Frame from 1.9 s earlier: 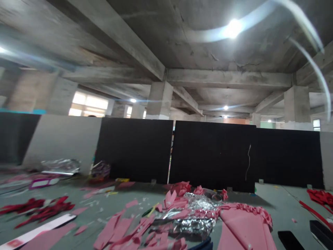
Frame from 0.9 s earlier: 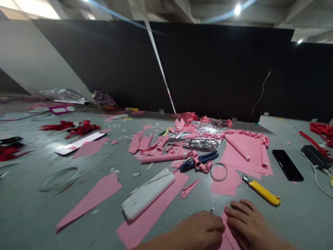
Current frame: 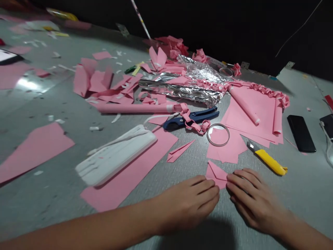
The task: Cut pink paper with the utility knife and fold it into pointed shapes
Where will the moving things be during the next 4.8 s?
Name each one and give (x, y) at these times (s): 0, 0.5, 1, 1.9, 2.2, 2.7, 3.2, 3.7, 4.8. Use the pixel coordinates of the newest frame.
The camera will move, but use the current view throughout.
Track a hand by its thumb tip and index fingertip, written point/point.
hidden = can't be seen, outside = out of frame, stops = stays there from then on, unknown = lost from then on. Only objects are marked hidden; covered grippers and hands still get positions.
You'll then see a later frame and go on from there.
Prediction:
left hand: (214, 200)/(218, 198) (212, 194)/(216, 193) (210, 199)/(217, 192) (206, 189)/(210, 191) (210, 187)/(215, 191) (211, 200)/(219, 197) (210, 189)/(216, 191) (211, 185)/(216, 188) (211, 195)/(220, 186)
right hand: (236, 196)/(224, 186) (235, 196)/(221, 186) (237, 196)/(224, 189) (233, 201)/(225, 198) (234, 200)/(225, 195) (236, 194)/(228, 197) (234, 191)/(228, 196) (231, 188)/(228, 193) (239, 188)/(224, 188)

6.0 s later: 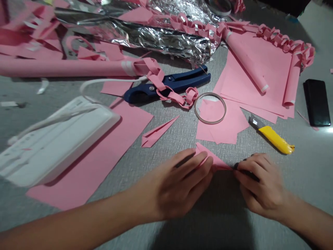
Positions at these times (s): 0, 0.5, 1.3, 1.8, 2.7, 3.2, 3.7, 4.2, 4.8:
small folded pink paper: (212, 159) (213, 158) (213, 159) (212, 158) (206, 157) stops
left hand: (201, 179)/(211, 171) (202, 178)/(212, 170) (202, 182)/(212, 169) (203, 180)/(212, 169) (197, 204)/(210, 184) (193, 202)/(209, 183) (189, 198)/(209, 181) (195, 196)/(210, 180) (180, 187)/(200, 176)
right hand: (241, 179)/(232, 178) (240, 178)/(228, 175) (241, 177)/(226, 174) (239, 178)/(223, 174) (238, 177)/(223, 172) (238, 178)/(223, 172) (245, 178)/(230, 173) (241, 179)/(225, 171) (238, 177)/(220, 169)

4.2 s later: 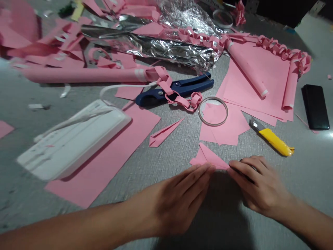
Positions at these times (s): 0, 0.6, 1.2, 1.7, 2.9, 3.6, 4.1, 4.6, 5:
small folded pink paper: (209, 158) (208, 159) (223, 171) (225, 171) (222, 170) (222, 169) (214, 175) (216, 170) (216, 169)
left hand: (197, 195)/(212, 180) (183, 185)/(202, 176) (218, 195)/(221, 175) (208, 186)/(214, 179) (211, 177)/(210, 176) (213, 174)/(212, 174) (210, 173)/(215, 169) (212, 170)/(210, 171) (214, 167)/(209, 171)
right hand: (242, 179)/(226, 172) (239, 178)/(221, 169) (225, 204)/(215, 201) (234, 181)/(225, 178) (237, 179)/(223, 176) (236, 175)/(223, 171) (230, 202)/(220, 199) (234, 181)/(221, 178) (233, 183)/(223, 183)

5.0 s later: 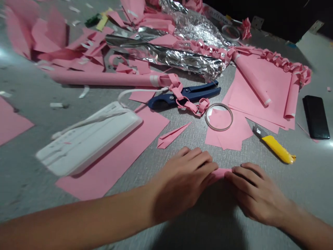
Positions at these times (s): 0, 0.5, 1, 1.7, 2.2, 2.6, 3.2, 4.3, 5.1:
small folded pink paper: (220, 174) (221, 175) (224, 173) (225, 173) (222, 174) (222, 171) (228, 171) (226, 181) (225, 179)
left hand: (219, 171)/(213, 175) (219, 172)/(214, 178) (224, 169)/(216, 178) (222, 176)/(215, 179) (217, 177)/(214, 182) (216, 172)/(214, 175) (214, 196)/(219, 193) (214, 194)/(217, 189) (217, 180)/(216, 184)
right hand: (236, 188)/(226, 188) (237, 189)/(226, 188) (236, 191)/(226, 189) (238, 191)/(225, 189) (239, 191)/(228, 186) (238, 190)/(229, 188) (243, 201)/(228, 201) (240, 189)/(230, 187) (238, 190)/(229, 185)

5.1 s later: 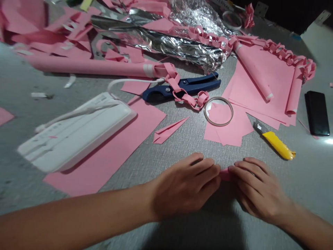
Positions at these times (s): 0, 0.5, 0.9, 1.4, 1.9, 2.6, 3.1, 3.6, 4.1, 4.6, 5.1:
small folded pink paper: (224, 175) (225, 174) (225, 174) (226, 173) (225, 173) (213, 182) (217, 176) (220, 180) (230, 184) (228, 185) (228, 187)
left hand: (216, 176)/(215, 180) (216, 171)/(212, 179) (217, 173)/(214, 178) (218, 179)/(216, 182) (216, 177)/(213, 181) (215, 173)/(221, 165) (216, 172)/(211, 181) (216, 177)/(232, 177) (229, 193)/(227, 188) (235, 188)/(227, 209) (236, 190)/(226, 208)
right hand: (237, 186)/(228, 181) (240, 183)/(231, 180) (238, 186)/(231, 182) (239, 184)/(229, 186) (238, 185)/(229, 186) (232, 208)/(223, 206) (241, 182)/(229, 176) (243, 174)/(235, 172) (236, 182)/(230, 185) (236, 185)/(228, 186) (236, 185)/(230, 186)

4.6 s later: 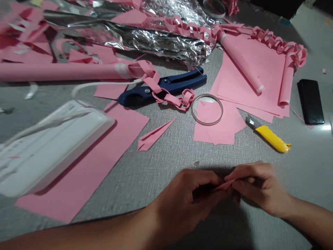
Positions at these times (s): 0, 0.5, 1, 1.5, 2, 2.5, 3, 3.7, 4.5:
small folded pink paper: (222, 187) (222, 188) (222, 192) (221, 192) (219, 190) (213, 173) (205, 172) (209, 171) (201, 170)
left hand: (230, 189)/(222, 211) (230, 191)/(222, 210) (229, 195)/(223, 210) (229, 196)/(224, 211) (225, 194)/(224, 202) (209, 169)/(211, 177) (200, 162)/(200, 168) (204, 166)/(195, 177) (202, 208)/(210, 187)
right hand: (230, 186)/(221, 188) (230, 186)/(223, 188) (228, 191)/(225, 196) (229, 186)/(228, 195) (228, 184)/(228, 190) (236, 188)/(224, 190) (228, 185)/(217, 185) (231, 186)/(214, 181) (230, 186)/(215, 179)

